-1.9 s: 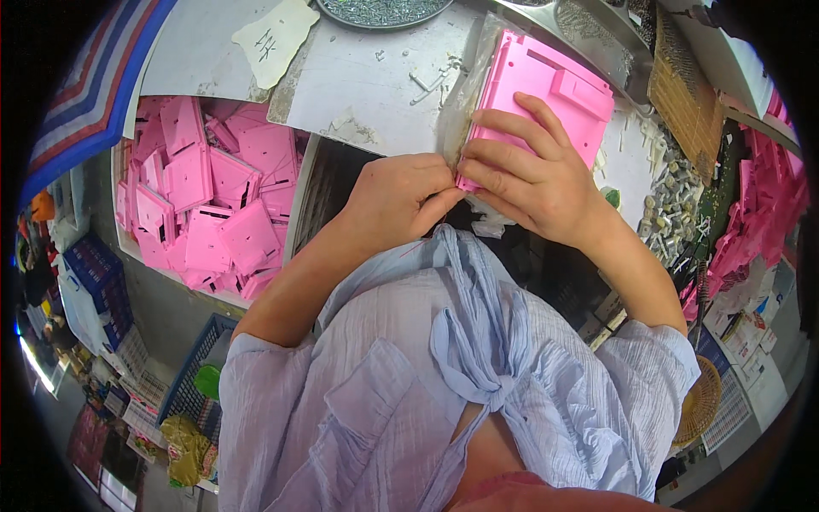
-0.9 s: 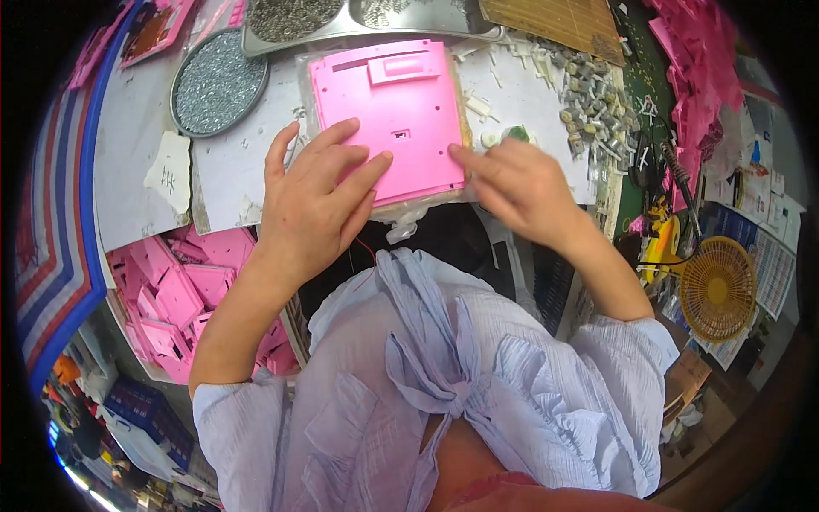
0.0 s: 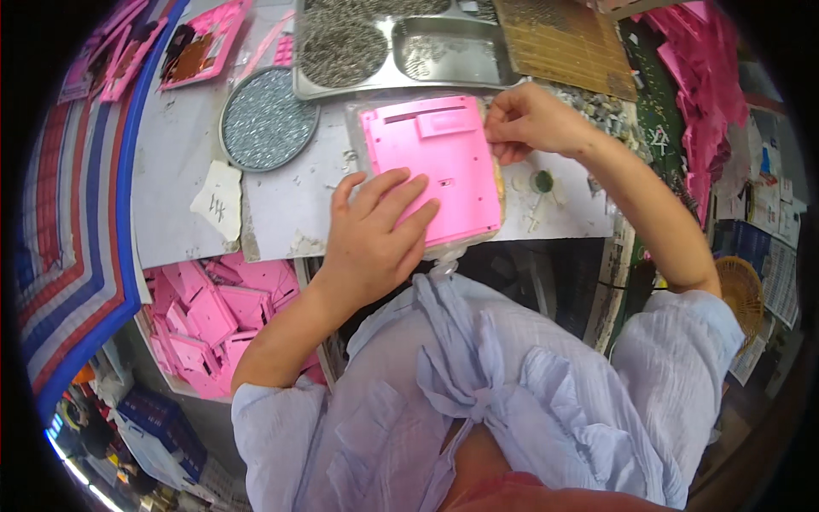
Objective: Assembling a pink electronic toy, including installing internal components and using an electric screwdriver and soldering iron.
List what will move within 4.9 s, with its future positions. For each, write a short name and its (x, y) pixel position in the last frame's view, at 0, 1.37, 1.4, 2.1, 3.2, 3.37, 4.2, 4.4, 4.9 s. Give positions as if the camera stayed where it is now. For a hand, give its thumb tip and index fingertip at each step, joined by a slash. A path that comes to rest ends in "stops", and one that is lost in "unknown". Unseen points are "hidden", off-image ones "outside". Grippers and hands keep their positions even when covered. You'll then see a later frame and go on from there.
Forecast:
left hand: (416, 233)/(434, 204) (256, 113)/(251, 118) (256, 112)/(251, 118) (363, 142)/(357, 141) (352, 165)/(348, 164) (332, 171)/(336, 170) (349, 141)/(357, 144) (350, 140)/(354, 143) (373, 145)/(370, 142)
right hand: (483, 132)/(491, 139) (251, 79)/(256, 72) (248, 74)/(253, 66) (458, 102)/(464, 103) (297, 94)/(289, 92) (278, 100)/(275, 97) (250, 88)/(242, 88) (245, 90)/(249, 81) (519, 126)/(524, 118)

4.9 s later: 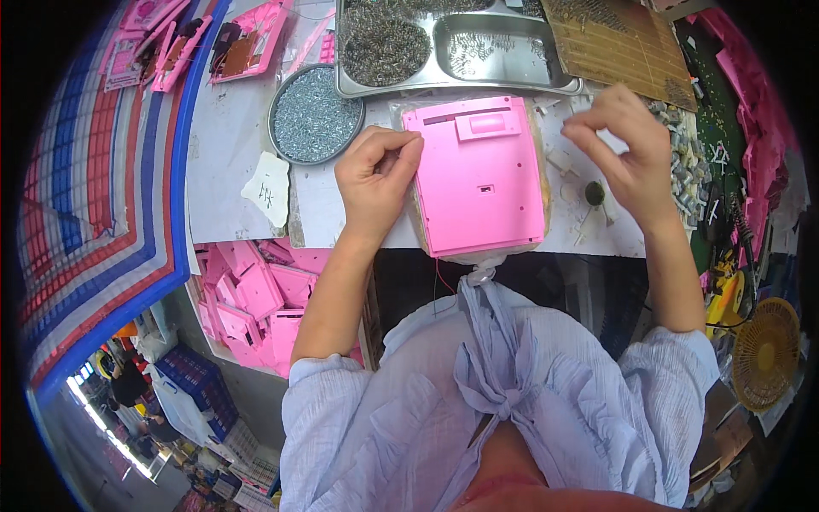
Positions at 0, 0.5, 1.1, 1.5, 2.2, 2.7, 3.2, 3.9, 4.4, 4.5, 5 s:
gray electric screwdriver: hidden hidden hidden hidden hidden (636, 39) (704, 107) (692, 274) (684, 281) (681, 291) (706, 224)
left hand: (418, 144)/(415, 141) (389, 183)/(389, 196) (509, 217)/(517, 208) (506, 223)/(519, 205) (289, 130)/(284, 132) (279, 122)/(276, 129) (472, 191)/(485, 179) (488, 188)/(496, 174) (489, 220)/(500, 204) (485, 221)/(496, 204) (306, 123)/(300, 125)
right hand: (566, 133)/(571, 125) (524, 168)/(525, 152) (538, 182)/(539, 153) (551, 184)/(556, 159) unknown

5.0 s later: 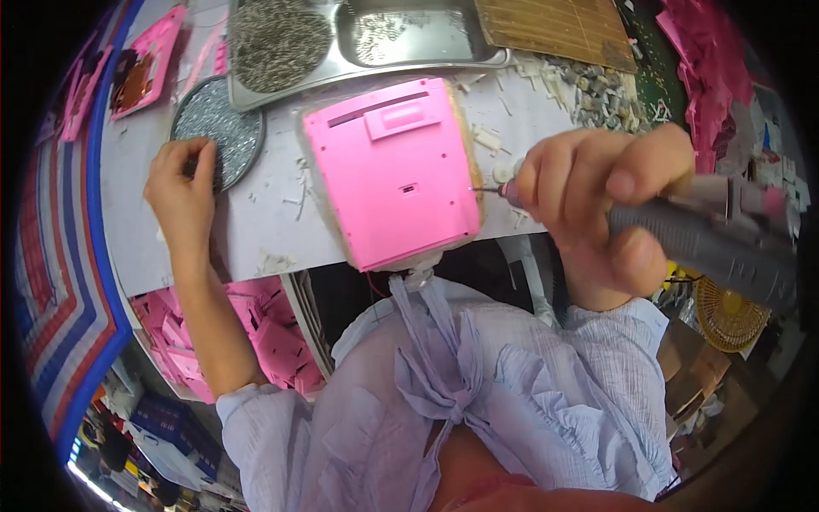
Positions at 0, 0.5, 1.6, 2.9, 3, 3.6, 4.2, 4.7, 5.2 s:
gray electric screwdriver: (691, 237) (689, 259) (662, 309) (570, 5) outside (606, 331) outside outside outside
left hand: (209, 144)/(203, 147) (185, 141)/(183, 147) (412, 215)/(408, 206) (420, 222)/(415, 216) (416, 222)/(409, 217) (376, 233)/(370, 234) (383, 231)/(359, 242) (379, 225)/(363, 237) (379, 221)/(365, 234)
right hand: (641, 276)/(623, 171) (602, 295)/(612, 231) (542, 313)/(561, 277) (429, 47)/(437, 27) (456, 45)/outside (476, 415)/(452, 304) (285, 52)/(255, 32) (284, 68)/(273, 48) (245, 136)/(288, 99)

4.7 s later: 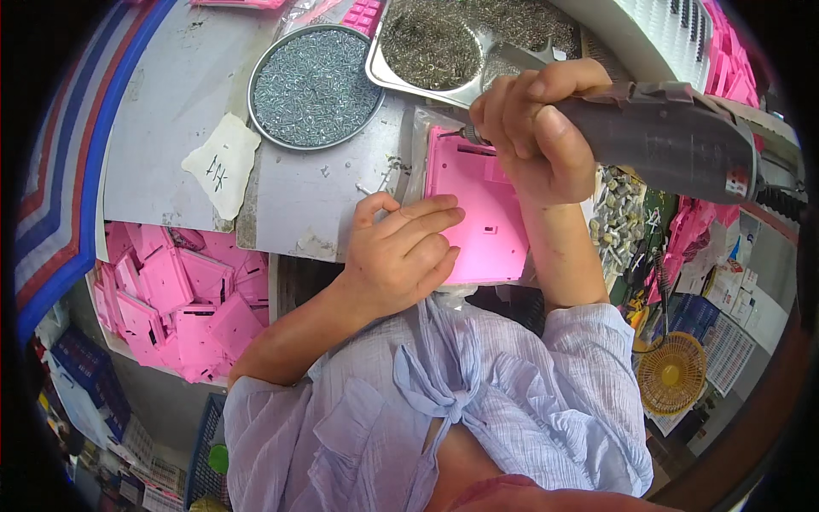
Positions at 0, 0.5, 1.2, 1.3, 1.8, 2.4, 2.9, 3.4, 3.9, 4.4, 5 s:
closed pink toy casing: (479, 207) (480, 209) (478, 205) (478, 205) (478, 205) (478, 205) (478, 205) (485, 208) (474, 199) (481, 204) (180, 261)
gray electric screwdriver: (640, 134) (658, 167) (660, 316) (658, 318) (620, 343) (619, 340) (612, 373) (576, 372) (680, 258) (652, 302) (714, 294)
left hand: (447, 248)/(434, 255) (447, 244)/(433, 252) (432, 236)/(437, 223) (432, 238)/(437, 224) (314, 84)/(303, 76) (415, 253)/(416, 240) (418, 274)/(447, 242) (421, 266)/(457, 218) (464, 243)/(502, 217) (478, 234)/(508, 208) (170, 288)/(151, 294)
right hand: (548, 121)/(537, 91) (480, 141)/(515, 134) (566, 326)/(560, 258) (566, 329)/(560, 260) (511, 332)/(525, 285) (486, 330)/(498, 284) (507, 368)/(516, 320) (480, 345)/(491, 322) (623, 222)/(629, 202) (574, 274)/(585, 255) (689, 290)/(698, 266)

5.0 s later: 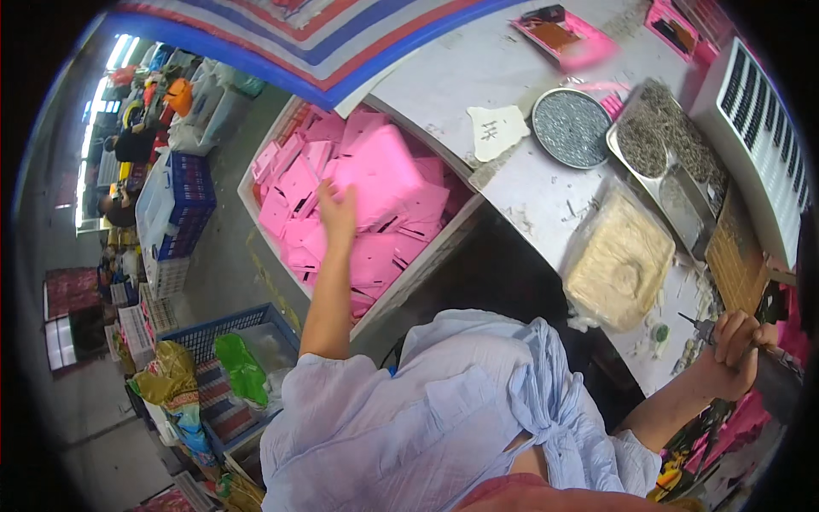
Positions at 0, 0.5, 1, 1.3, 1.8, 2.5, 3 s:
gray electric screwdriver: (765, 371) (776, 318) (791, 208) hidden hidden hidden hidden
open pink toy with circuit board: (566, 38) (566, 38) (589, 45) (649, 234) (622, 263) stops
left hand: (353, 186)/(330, 178) (360, 97)/(339, 85) (572, 67)/(560, 60) (581, 268)/(590, 262) (554, 299)/(565, 292) (563, 302)/(567, 292) (563, 303)/(568, 293)
right hand: (749, 357)/(758, 333) (758, 302)/(769, 271) (697, 289)/(688, 271) (694, 254)/(660, 217) (644, 286)/(656, 274) (630, 260)/(637, 258) (634, 257)/(640, 254)

